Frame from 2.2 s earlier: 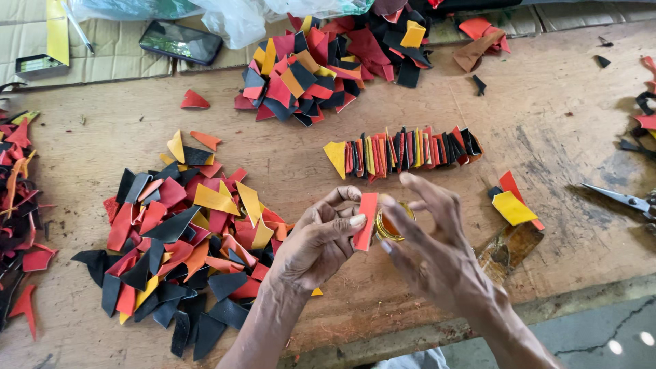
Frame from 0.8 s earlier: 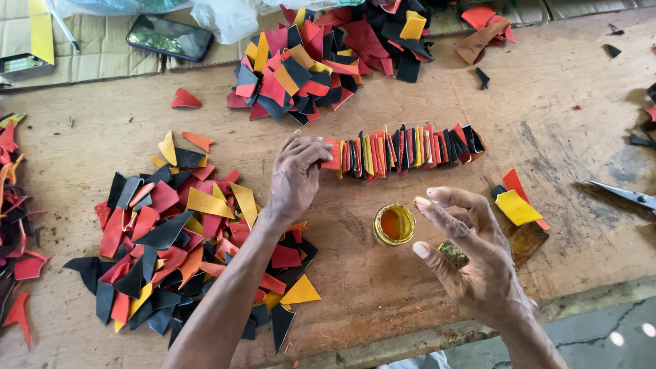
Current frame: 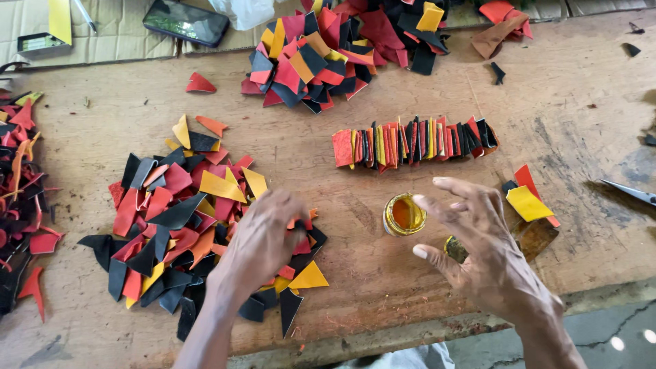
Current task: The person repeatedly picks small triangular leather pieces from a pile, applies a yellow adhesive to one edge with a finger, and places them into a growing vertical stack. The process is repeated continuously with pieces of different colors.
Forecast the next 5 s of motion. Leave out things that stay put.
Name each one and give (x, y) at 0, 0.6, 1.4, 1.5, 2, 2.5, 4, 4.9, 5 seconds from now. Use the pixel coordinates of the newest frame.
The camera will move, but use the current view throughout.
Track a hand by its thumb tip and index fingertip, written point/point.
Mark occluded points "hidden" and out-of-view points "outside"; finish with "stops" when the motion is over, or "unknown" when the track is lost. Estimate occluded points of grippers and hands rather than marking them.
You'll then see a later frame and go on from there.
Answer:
pinkish-red leather piece: hidden (304, 209) (364, 226) (366, 229) (366, 229) (358, 236) (358, 222) (341, 150) (342, 151)
left hand: (296, 238)/(299, 225) (293, 212)/(296, 200) (347, 230)/(353, 214) (350, 234)/(356, 217) (352, 234)/(357, 215) (349, 245)/(355, 209) (349, 219)/(353, 195) (327, 166)/(336, 157) (325, 163)/(339, 155)
right hand: (418, 255)/(417, 202) (407, 248)/(402, 214) (386, 291)/(382, 223) (384, 289)/(381, 219) (379, 278)/(373, 221) (404, 237)/(391, 184) (378, 261)/(369, 213) (425, 255)/(420, 220) (427, 256)/(422, 219)

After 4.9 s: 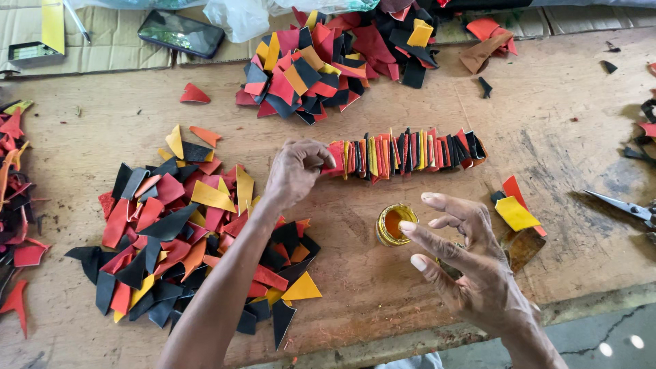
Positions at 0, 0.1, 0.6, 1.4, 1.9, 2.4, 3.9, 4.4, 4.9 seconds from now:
yellow triangular leather piece: (301, 288) (301, 288) (301, 288) (301, 288) (301, 288) (299, 274) hidden hidden hidden
left hand: (319, 175)/(328, 166) (318, 172)/(331, 164) (298, 190)/(311, 179) (320, 290)/(337, 273) (315, 264)/(328, 259) (301, 294)/(312, 237) (346, 241)/(349, 217) (340, 229)/(343, 205) (344, 237)/(345, 212)
right hand: (415, 262)/(410, 228) (417, 263)/(412, 227) (405, 262)/(431, 182) (388, 260)/(398, 180) (394, 259)/(386, 215) (400, 256)/(384, 210) (376, 282)/(371, 241) (374, 296)/(358, 279) (375, 256)/(360, 230)

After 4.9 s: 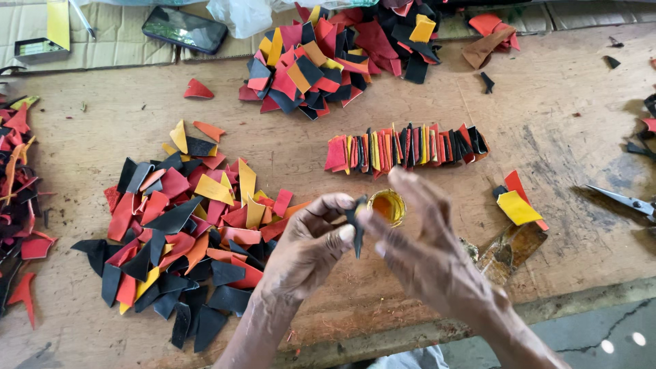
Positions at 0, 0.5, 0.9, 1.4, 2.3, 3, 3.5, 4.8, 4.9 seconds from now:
black triangular leather piece: (357, 224) (338, 218) (342, 218) (360, 233) (325, 170) (333, 149) stops
left hand: (347, 228)/(348, 204) (331, 224)/(332, 206) (334, 221)/(330, 209) (347, 230)/(347, 210) (322, 182)/(324, 172) (321, 161)/(336, 151) (307, 236)/(307, 226) (343, 226)/(344, 207) (345, 228)/(347, 208)
right hand: (378, 248)/(363, 221) (420, 235)/(399, 211) (406, 228)/(398, 199) (373, 260)/(369, 218) (401, 257)/(390, 227) (413, 246)/(407, 206) (400, 246)/(387, 205) (374, 282)/(377, 206) (374, 282)/(373, 205)

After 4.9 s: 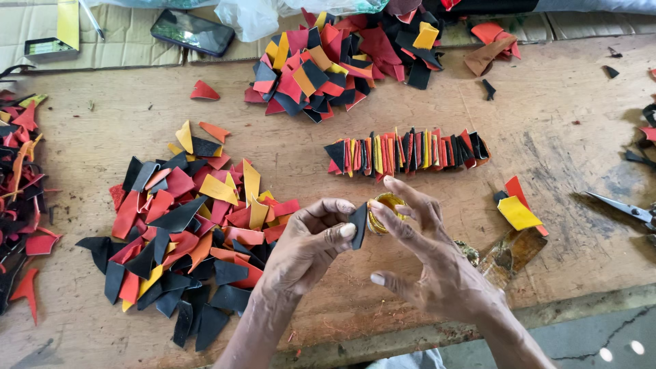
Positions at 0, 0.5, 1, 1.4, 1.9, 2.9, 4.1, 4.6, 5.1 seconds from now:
black four-sided leather piece: (358, 224) (361, 229) (351, 218) (355, 220) (355, 223) (337, 152) stops
yellow triangular leather piece: (307, 256) (307, 256) (307, 256) (307, 256) (307, 256) (307, 256) (316, 243) (326, 216) (343, 215)
left hand: (347, 229)/(349, 210) (350, 231)/(350, 212) (344, 225)/(348, 207) (345, 221)/(345, 206) (347, 223)/(348, 204) (328, 163)/(334, 153) (312, 253)/(306, 242) (318, 222)/(322, 210) (335, 222)/(336, 208)
right hand: (375, 283)/(376, 206) (375, 271)/(376, 208) (384, 279)/(390, 227) (377, 271)/(380, 215) (384, 259)/(369, 233) (405, 256)/(401, 224) (382, 254)/(387, 216) (379, 231)/(383, 203) (391, 249)/(398, 219)

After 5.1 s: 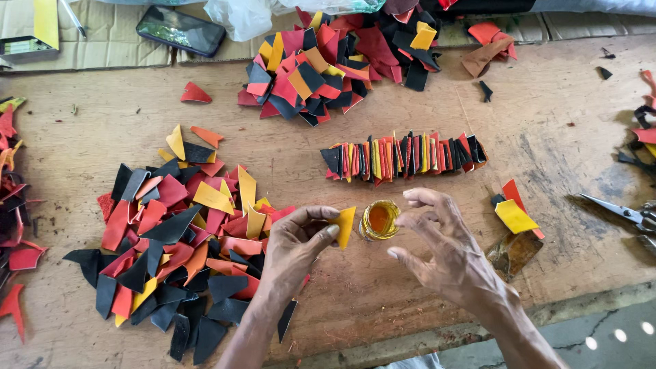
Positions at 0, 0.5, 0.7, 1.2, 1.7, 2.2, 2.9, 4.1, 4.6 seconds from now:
yellow triangular leather piece: (343, 224) (355, 226) (360, 228) (360, 227) (359, 220) (358, 243) (335, 226) (361, 224) (325, 168)
left hand: (334, 229)/(335, 215) (342, 233)/(346, 212) (344, 235)/(350, 213) (344, 234)/(350, 212) (344, 231)/(349, 207) (347, 253)/(350, 214) (330, 230)/(327, 216) (353, 226)/(352, 208) (319, 186)/(323, 168)
right hand: (392, 257)/(398, 226) (393, 273)/(399, 216) (376, 279)/(376, 213) (369, 275)/(371, 222) (381, 261)/(377, 228) (394, 235)/(385, 186) (398, 260)/(386, 221) (380, 271)/(370, 237) (402, 246)/(395, 212)

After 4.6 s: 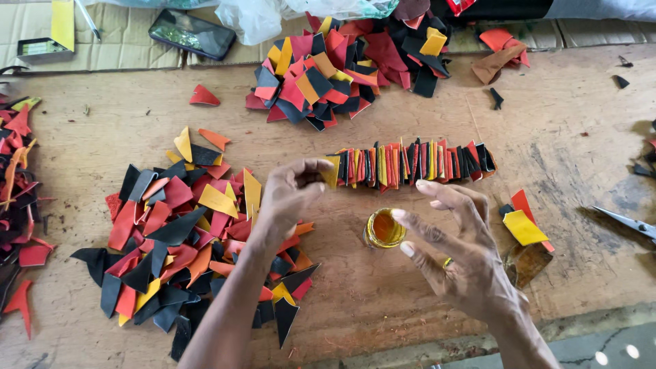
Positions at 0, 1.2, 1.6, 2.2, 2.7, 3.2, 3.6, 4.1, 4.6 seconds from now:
black pointed leather piece with pale edge: (285, 319) hidden hidden (308, 231) (306, 235) (315, 227) (330, 222) (344, 228) (340, 218)
left hand: (323, 187)/(327, 170) (325, 298)/(317, 240) (329, 260)/(330, 221) (297, 293)/(314, 223) (304, 263)/(309, 216) (319, 234)/(310, 209) (328, 226)/(327, 200) (337, 224)/(343, 201) (336, 217)/(337, 191)
right hand: (405, 251)/(399, 216) (386, 252)/(425, 167) (370, 253)/(402, 166) (370, 247)/(388, 163) (372, 259)/(387, 173) (373, 257)/(372, 221) (391, 264)/(391, 195) (371, 272)/(355, 218) (367, 298)/(344, 269)

